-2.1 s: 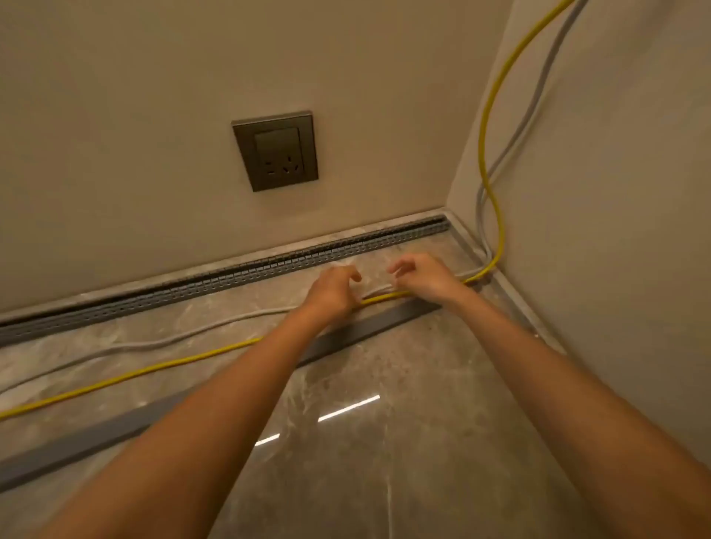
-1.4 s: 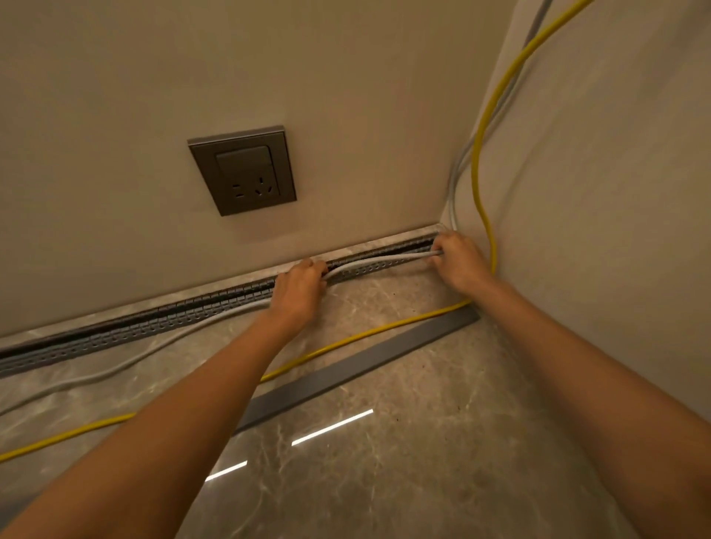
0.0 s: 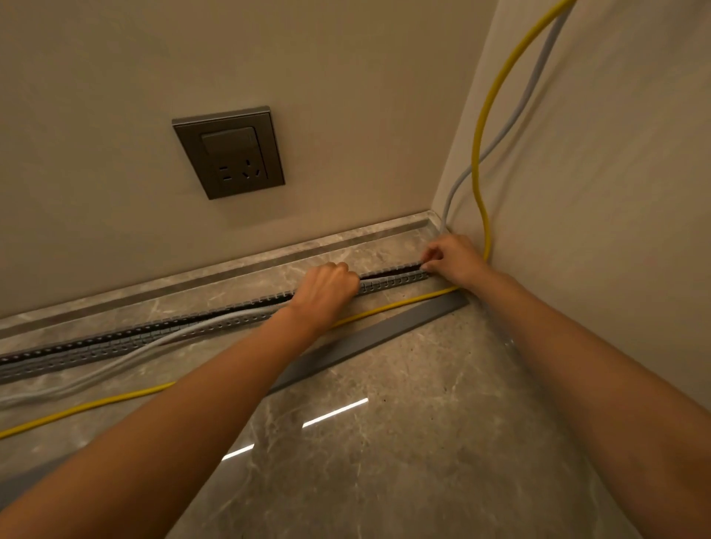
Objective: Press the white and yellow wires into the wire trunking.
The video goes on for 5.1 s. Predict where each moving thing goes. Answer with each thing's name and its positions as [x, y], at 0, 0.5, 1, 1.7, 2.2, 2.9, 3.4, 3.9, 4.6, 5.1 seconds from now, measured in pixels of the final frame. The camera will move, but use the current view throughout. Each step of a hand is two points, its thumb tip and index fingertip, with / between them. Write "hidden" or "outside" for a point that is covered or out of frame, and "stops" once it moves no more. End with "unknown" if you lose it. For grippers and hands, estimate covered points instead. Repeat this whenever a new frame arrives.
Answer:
white wire: [178, 333] [169, 328] [163, 330] [163, 330] [163, 330] [131, 347] [91, 364] [83, 363] [88, 356] [99, 353]
yellow wire: [167, 386] [167, 386] [190, 377] [189, 355] [186, 343] [142, 365] [98, 373] [89, 367] [91, 364] [102, 360]
grey slotted wire trunking: [133, 342] [135, 342] [139, 344] [139, 342] [137, 342] [108, 356] [80, 355] [78, 356] [85, 355] [93, 354]
left hand: [341, 273]/[346, 268] [342, 285]/[338, 287] [351, 300]/[352, 288] [330, 284]/[338, 277] [345, 289]/[348, 276] [282, 301]/[281, 284] [217, 317]/[221, 303] [206, 309]/[216, 301] [259, 317]/[269, 300] [271, 295]/[270, 292]
right hand: [422, 266]/[423, 262] [441, 272]/[437, 258] [445, 273]/[443, 272] [432, 272]/[431, 272] [437, 265]/[424, 262] [406, 265]/[399, 248] [297, 293]/[289, 285] [294, 289]/[291, 288] [310, 311]/[297, 296] [315, 305]/[304, 294]

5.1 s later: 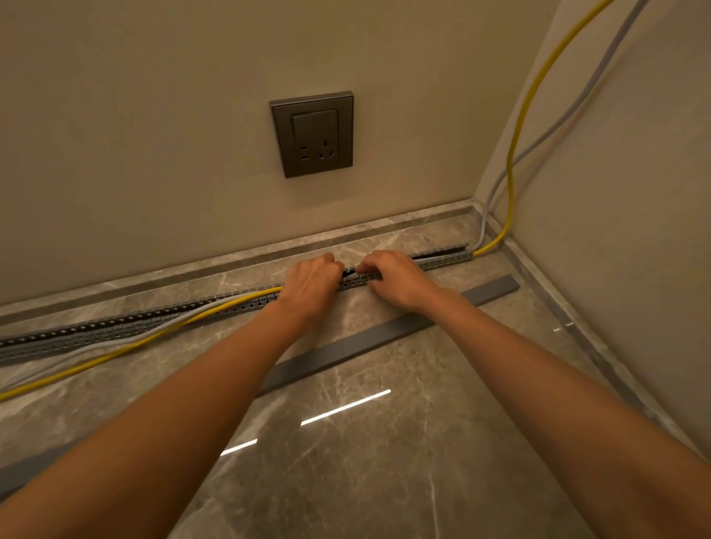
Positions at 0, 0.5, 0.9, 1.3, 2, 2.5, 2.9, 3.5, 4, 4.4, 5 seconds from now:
white wire: [194, 311] [194, 313] [197, 314] [184, 319] [129, 344] [110, 332] [115, 352] [183, 330] [183, 334] [183, 332] [186, 326]
yellow wire: [194, 319] [192, 320] [196, 320] [178, 328] [123, 353] [189, 331] [213, 320] [205, 326] [173, 338] [173, 338] [198, 325]
grey slotted wire trunking: [178, 317] [175, 319] [178, 323] [171, 322] [154, 327] [174, 321] [174, 324] [185, 322] [177, 323] stops
left hand: [333, 270]/[330, 268] [330, 275]/[328, 271] [325, 276]/[327, 276] [278, 284]/[279, 281] [257, 296]/[256, 289] [257, 288]/[253, 293] [254, 282]/[246, 289] [277, 277]/[279, 282] [269, 282]/[278, 283] [293, 283]/[290, 282] [292, 279]/[295, 279]
right hand: [373, 280]/[361, 271] [377, 271]/[373, 268] [365, 272]/[372, 265] [343, 266]/[339, 267] [304, 287]/[303, 279] [306, 288]/[309, 286] [307, 285]/[307, 284] [331, 279]/[320, 279] [331, 279]/[322, 279] [335, 275]/[327, 283] [332, 287]/[328, 280]

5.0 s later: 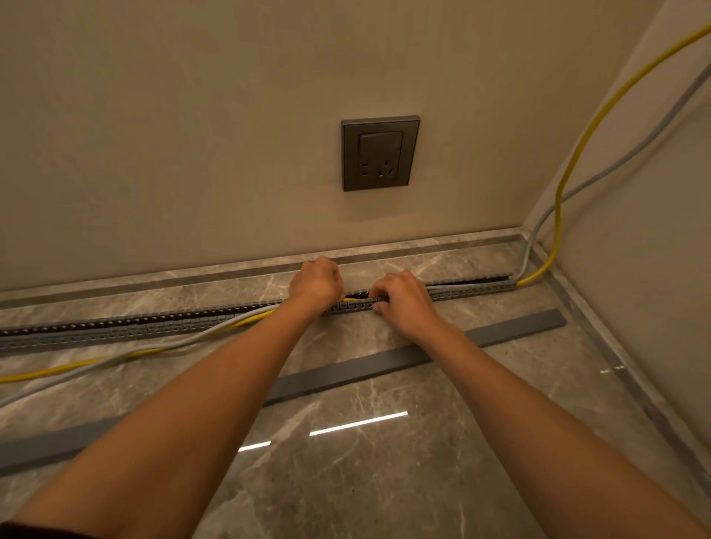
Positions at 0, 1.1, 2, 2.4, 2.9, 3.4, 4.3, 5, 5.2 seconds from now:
white wire: [235, 320] [240, 313] [158, 338] [137, 316] [175, 319] [184, 317] [181, 314] [187, 320] [185, 322]
yellow wire: [244, 321] [245, 318] [247, 317] [253, 305] [180, 329] [189, 324] [181, 321] [183, 322] [98, 326]
grey slotted wire trunking: [228, 318] [235, 317] [197, 321] [188, 318] [189, 321] [196, 321] [185, 324] stops
left hand: [335, 287]/[338, 288] [373, 294]/[377, 290] [245, 315]/[249, 298] [234, 305]/[237, 308] [238, 324]/[240, 317] [253, 310]/[266, 296] [159, 325]/[165, 313] [167, 316]/[169, 310] [157, 336]/[162, 328]
right hand: [374, 299]/[370, 293] [430, 300]/[416, 281] [295, 301]/[291, 298] [301, 300]/[295, 297] [294, 306]/[297, 303] [293, 312]/[298, 303] [222, 314]/[215, 305] stops

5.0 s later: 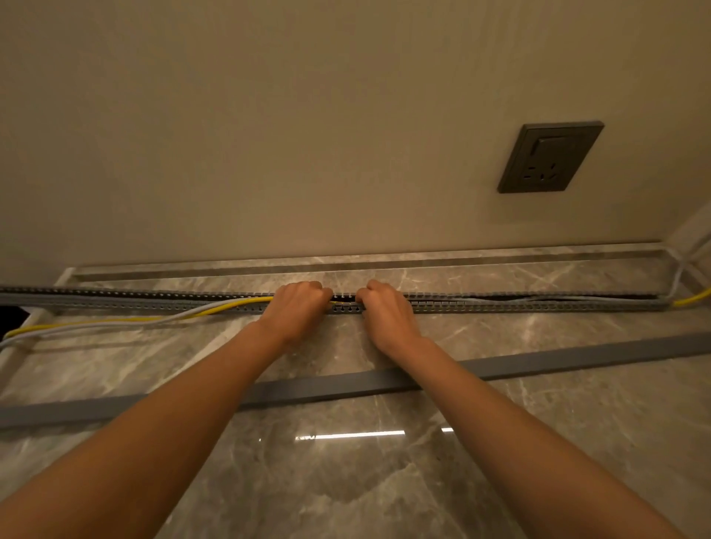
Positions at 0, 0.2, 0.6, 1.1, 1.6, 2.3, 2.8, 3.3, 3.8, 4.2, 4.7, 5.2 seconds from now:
white wire: [339, 302] [337, 304] [335, 303] [287, 297] [249, 296] [250, 297] [251, 305] [266, 304] [293, 308] [308, 309] [317, 309] [272, 302]
yellow wire: [336, 303] [270, 298] [264, 301] [282, 302] [248, 300] [250, 299] [252, 302] [333, 301] [227, 306] [239, 307] [253, 307] [260, 307]
grey slotted wire trunking: [339, 304] [339, 304] [338, 306] [333, 306] [289, 304] [284, 304] [282, 306] [280, 305] [291, 308] [303, 308] stops
left hand: [323, 297]/[321, 292] [313, 313]/[315, 307] [310, 299]/[319, 295] [247, 304]/[254, 296] [207, 301]/[227, 290] [212, 295]/[223, 295] [216, 292]/[230, 283] [227, 301]/[237, 297] [266, 301]/[277, 296] [278, 306]/[290, 302] [291, 316]/[317, 298] [210, 303]/[215, 298]
right hand: [373, 303]/[360, 295] [371, 301]/[364, 295] [374, 301]/[365, 291] [306, 302]/[299, 294] [270, 298]/[265, 295] [274, 300]/[269, 294] [277, 303]/[275, 297] [295, 310]/[291, 299] [311, 306]/[329, 304] [329, 308]/[332, 302] [342, 310]/[336, 302] [285, 296]/[279, 286]

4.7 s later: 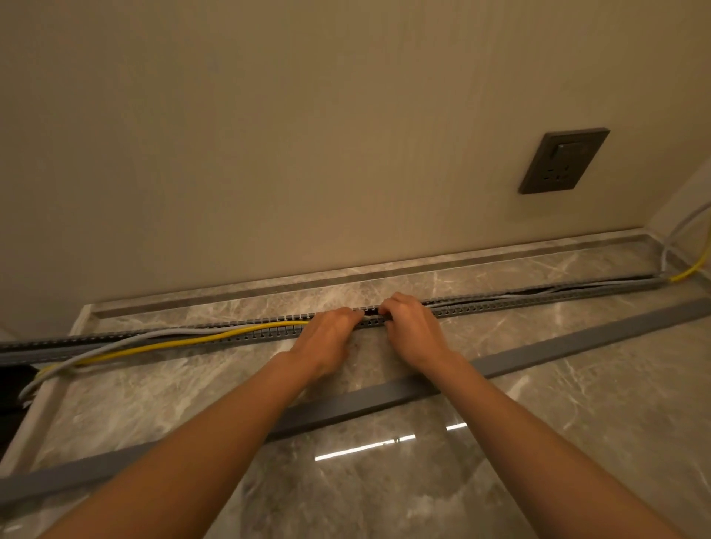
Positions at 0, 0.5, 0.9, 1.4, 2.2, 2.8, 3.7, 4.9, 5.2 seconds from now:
white wire: [367, 318] [324, 315] [345, 320] [305, 323] [302, 320] [311, 324] [213, 330] [202, 336] [197, 338]
yellow wire: [302, 323] [313, 322] [306, 322] [290, 322] [300, 322] [341, 320] [226, 333] [202, 340] [201, 340]
grey slotted wire trunking: [358, 318] [359, 320] [350, 320] [315, 323] [312, 325] [321, 324] [268, 335] [253, 342] [251, 343]
left hand: [344, 328]/[364, 308] [261, 324]/[263, 319] [169, 344]/[182, 326] [151, 370]/[167, 346] [179, 326]/[198, 316] [185, 340]/[201, 333] [47, 366]/[56, 358] outside outside
right hand: [393, 316]/[383, 310] [339, 309]/[327, 299] [232, 326]/[227, 316] [225, 338]/[228, 338] [233, 329]/[238, 329] [248, 331]/[242, 324] [140, 334]/[136, 333] [142, 332]/[144, 334] [141, 332]/[144, 337]

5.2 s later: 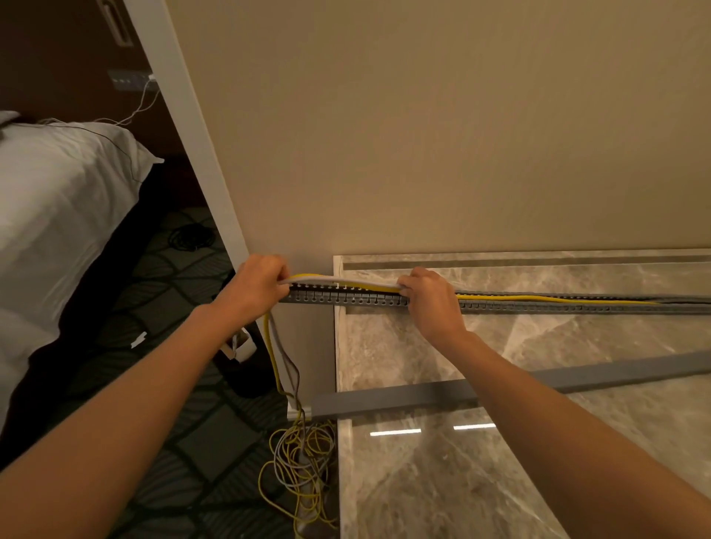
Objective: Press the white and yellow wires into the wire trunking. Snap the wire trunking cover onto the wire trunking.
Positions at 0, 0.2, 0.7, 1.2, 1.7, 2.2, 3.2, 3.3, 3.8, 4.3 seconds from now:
white wire: [489, 296] [488, 298] [511, 300] [508, 296] [511, 296] [516, 298] [568, 305] [569, 305] [525, 298] [571, 304]
yellow wire: [494, 298] [494, 296] [511, 298] [514, 299] [516, 299] [522, 299] [568, 301] [569, 301] [604, 304] [576, 306]
grey slotted wire trunking: [572, 304] [572, 304] [580, 304] [584, 304] [582, 306] [582, 306] [575, 307] [569, 306] [556, 307] [584, 305]
left hand: [285, 282]/[285, 282] [284, 279]/[289, 284] [313, 283]/[312, 286] [327, 278]/[312, 280] [340, 275]/[323, 278] [345, 289]/[347, 278] [388, 296]/[391, 291] [411, 300]/[416, 294] [491, 300]/[493, 296] [533, 308]/[527, 298]
right hand: [413, 286]/[406, 291] [412, 285]/[406, 289] [434, 285]/[428, 290] [431, 287]/[423, 290] [435, 287]/[430, 288] [434, 287]/[432, 287] [484, 302]/[480, 298] [483, 302]/[477, 298] [559, 326]/[534, 304] [619, 318]/[588, 297]

